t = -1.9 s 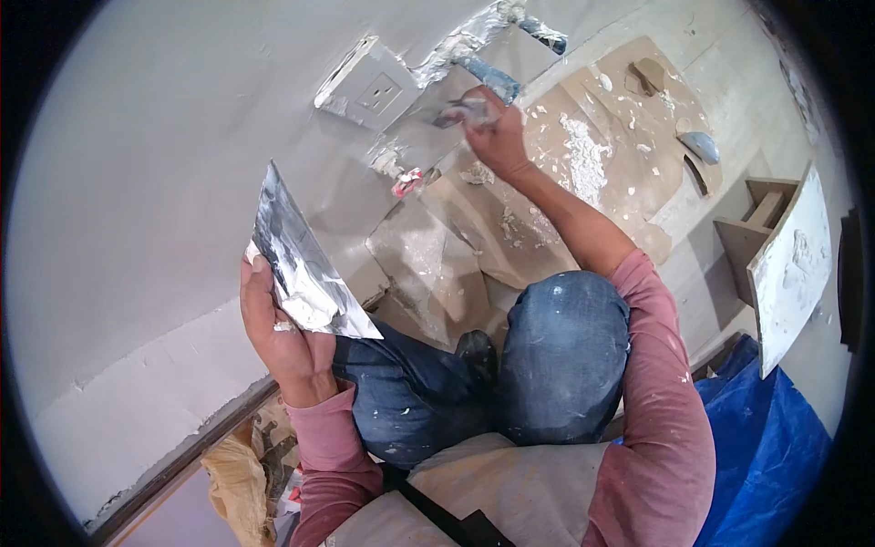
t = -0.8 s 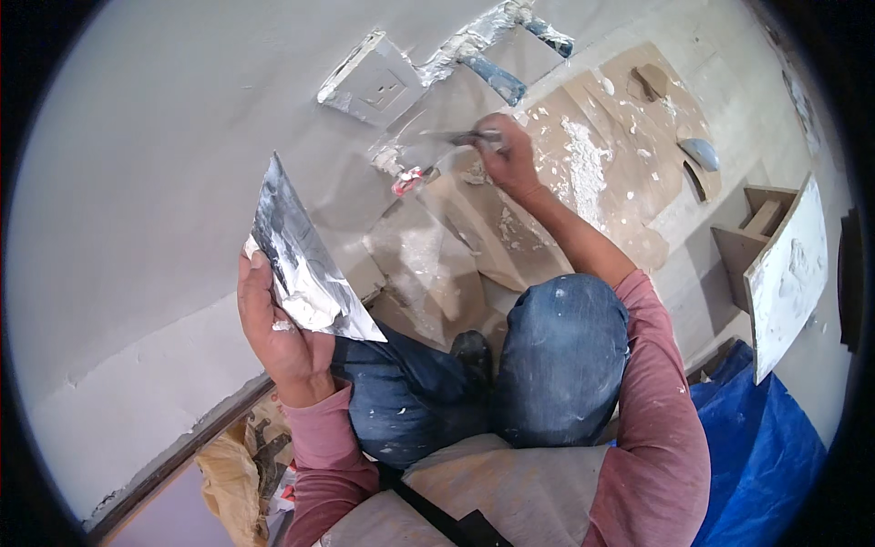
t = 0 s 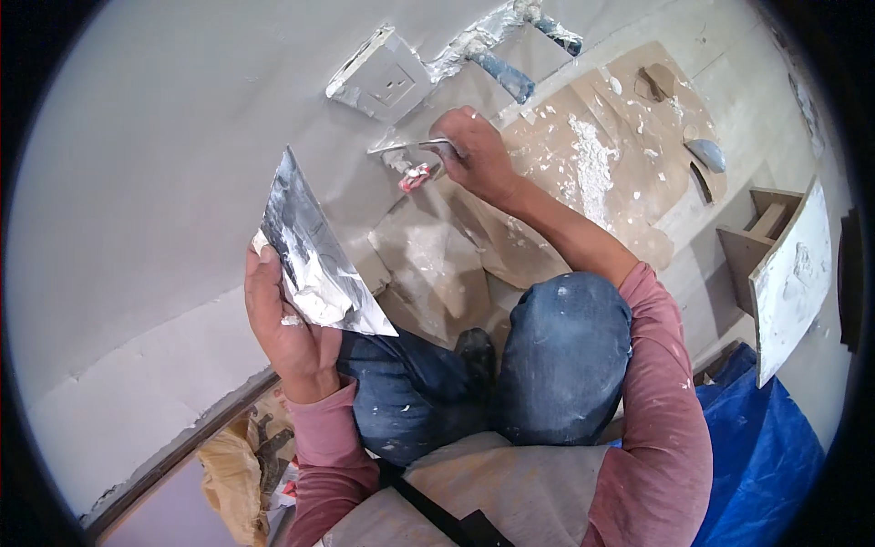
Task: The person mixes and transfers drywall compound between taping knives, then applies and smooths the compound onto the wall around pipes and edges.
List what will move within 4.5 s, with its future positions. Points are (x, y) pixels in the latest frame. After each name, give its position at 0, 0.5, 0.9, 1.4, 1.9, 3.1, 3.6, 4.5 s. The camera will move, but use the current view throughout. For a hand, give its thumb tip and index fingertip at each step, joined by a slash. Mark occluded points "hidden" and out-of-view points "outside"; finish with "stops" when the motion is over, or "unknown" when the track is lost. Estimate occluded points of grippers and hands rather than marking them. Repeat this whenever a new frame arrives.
wide steel putty blade: (316, 260) (311, 262) (313, 257) (315, 261) (314, 258) (486, 282) (356, 298) (356, 297)
smaller steel putty blade: (413, 148) (522, 82) (447, 142) (531, 69) (456, 144) (638, 187) (523, 241) (468, 222)
left hand: (263, 252)/(278, 216) (259, 255)/(272, 219) (262, 252)/(276, 217) (264, 257)/(277, 222) (264, 251)/(279, 218) (417, 250)/(433, 216) (285, 258)/(303, 239) (299, 273)/(311, 251)
right hand: (444, 148)/(442, 134) (525, 87)/(529, 80) (457, 142)/(463, 134) (532, 73)/(541, 70) (487, 145)/(478, 136) (640, 151)/(618, 140) (503, 213)/(495, 164) (544, 283)/(447, 265)

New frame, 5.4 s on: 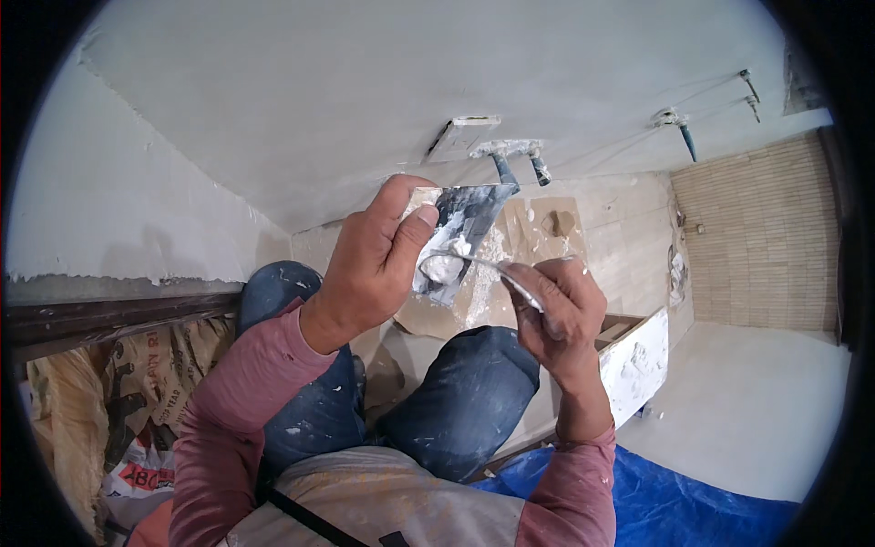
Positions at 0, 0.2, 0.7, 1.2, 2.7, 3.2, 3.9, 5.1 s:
wide steel putty blade: (451, 234) (454, 251) (452, 253) (431, 216) (443, 249) (333, 163) (300, 176) (296, 179)
smaller steel putty blade: (500, 273) (541, 241) (508, 271) (518, 254) (579, 248) (444, 220) (406, 199) (411, 185)
left hand: (426, 211)/(432, 197) (427, 222)/(430, 209) (426, 202)/(446, 193) (385, 202)/(401, 189) (417, 217)/(424, 203) (292, 143)/(308, 122) (272, 143)/(282, 138) (268, 146)/(283, 142)
right hand: (526, 304)/(510, 264) (552, 270)/(550, 239) (521, 240)/(504, 221) (539, 274)/(544, 255) (570, 267)/(581, 255) (463, 243)/(455, 220) (422, 210)/(418, 199) (430, 193)/(431, 185)

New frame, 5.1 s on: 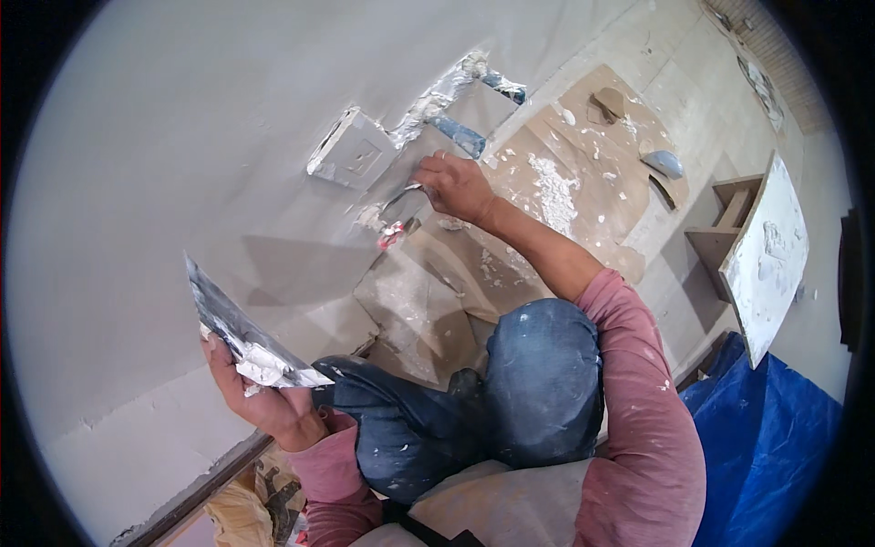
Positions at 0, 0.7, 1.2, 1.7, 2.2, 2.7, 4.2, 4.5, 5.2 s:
wide steel putty blade: (246, 338) (248, 338) (245, 338) (249, 339) (255, 331) (255, 337) (265, 336) stops
smaller steel putty blade: (402, 196) (424, 208) (405, 198) (412, 184) (417, 205) (403, 189) (400, 190) (428, 194) (429, 193)
right hand: (428, 187)/(420, 182) (454, 209)/(437, 198) (433, 196)/(423, 190) (445, 185)/(436, 174) (446, 207)/(433, 202) (433, 181)/(425, 179) (424, 186)/(417, 175) (448, 190)/(441, 181) (451, 191)/(445, 184)

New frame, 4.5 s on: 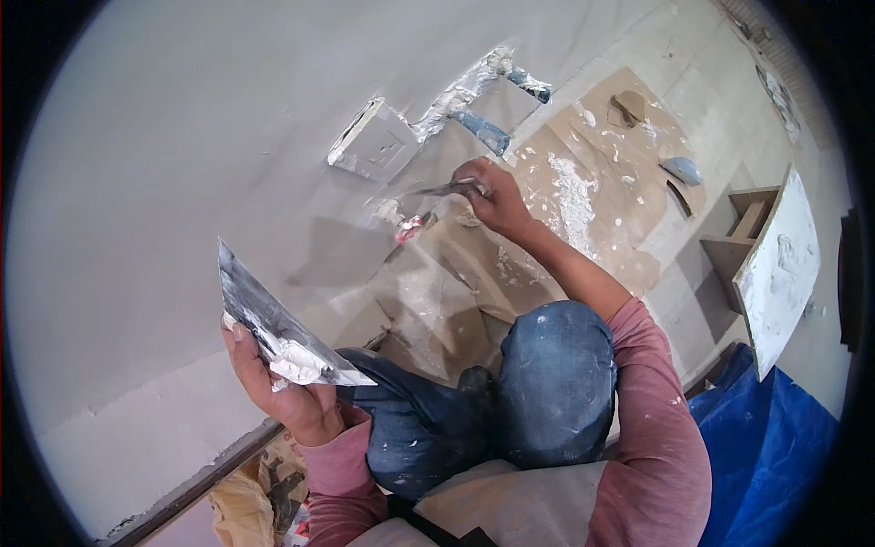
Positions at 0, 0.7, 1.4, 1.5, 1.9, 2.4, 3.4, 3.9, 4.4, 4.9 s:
wide steel putty blade: (279, 330) (284, 330) (292, 328) (293, 328) (291, 329) (290, 329) (291, 327) (291, 329) (296, 325) (296, 323)
smaller steel putty blade: (448, 189) (450, 188) (425, 201) (424, 199) (469, 182) (421, 190) (428, 188) (442, 166) (428, 187) (429, 194)
left hand: (227, 328)/(239, 315) (229, 330)/(242, 312) (237, 328)/(245, 306) (238, 327)/(246, 305) (237, 326)/(247, 307) (239, 327)/(246, 306) (248, 331)/(252, 294) (236, 328)/(245, 303) (252, 327)/(254, 294) (253, 328)/(256, 292)
right hand: (468, 186)/(462, 176) (471, 187)/(466, 179) (435, 202)/(441, 193) (434, 198)/(442, 189) (477, 186)/(475, 175) (445, 184)/(433, 177) (454, 185)/(445, 177) (465, 169)/(462, 157) (455, 184)/(448, 173) (451, 190)/(444, 180)

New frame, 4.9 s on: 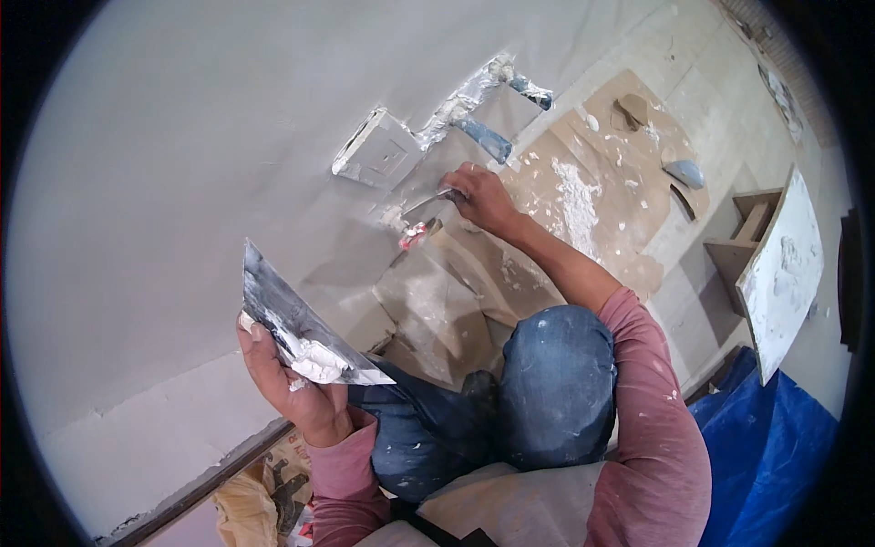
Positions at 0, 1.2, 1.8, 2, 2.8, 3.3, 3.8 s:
wide steel putty blade: (299, 330) (299, 333) (302, 331) (302, 332) (304, 328) (321, 314) (417, 289)
smaller steel putty blade: (431, 200) (472, 161) (431, 191) (475, 159) (474, 156) (443, 197) (548, 209)
left hand: (257, 334)/(260, 299) (255, 335)/(257, 300) (259, 333)/(263, 299) (258, 332)/(262, 299) (259, 331)/(264, 297) (274, 317)/(278, 290) (397, 305)/(363, 282)
right hand: (453, 195)/(446, 186) (483, 167)/(484, 161) (461, 188)/(451, 181) (492, 168)/(493, 163) (503, 163)/(496, 153) (467, 192)/(458, 185) (550, 211)/(551, 189)

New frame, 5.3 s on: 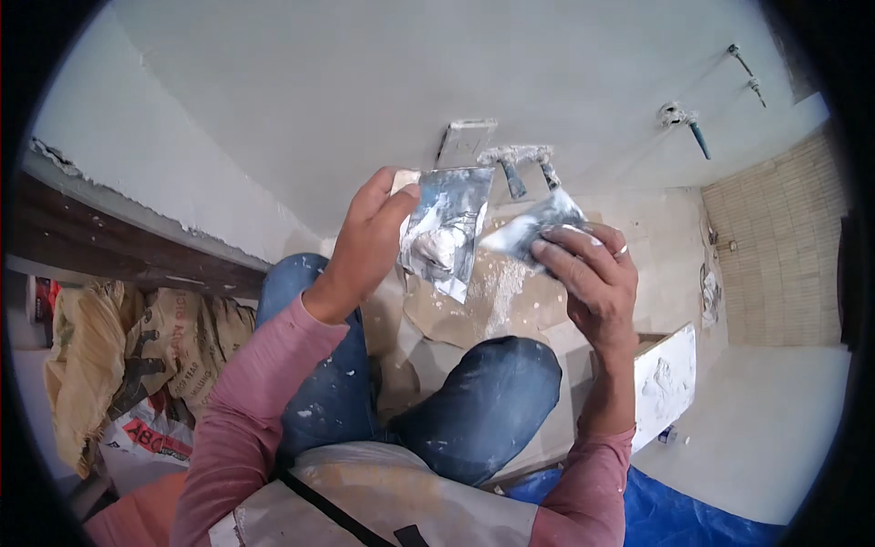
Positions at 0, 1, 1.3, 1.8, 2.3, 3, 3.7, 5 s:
wide steel putty blade: (446, 227) (392, 180) (359, 148) (392, 180) (323, 175) (376, 184) (375, 184) (351, 177)
smaller steel putty blade: (537, 230) (476, 271) (469, 243) (427, 251) (398, 239) (421, 223) (416, 222) (412, 212)
left hand: (412, 191)/(425, 193) (361, 162)/(378, 160) (310, 132)/(322, 120) (353, 163)/(361, 135) (286, 151)/(307, 134) (347, 161)/(366, 151) (344, 157)/(362, 146) (321, 156)/(345, 139)
right hand: (555, 263)/(543, 244) (510, 288)/(481, 270) (485, 224)/(473, 221) (438, 246)/(435, 241) (416, 239)/(416, 243) (423, 217)/(422, 224) (424, 220)/(422, 228) (406, 216)/(418, 212)

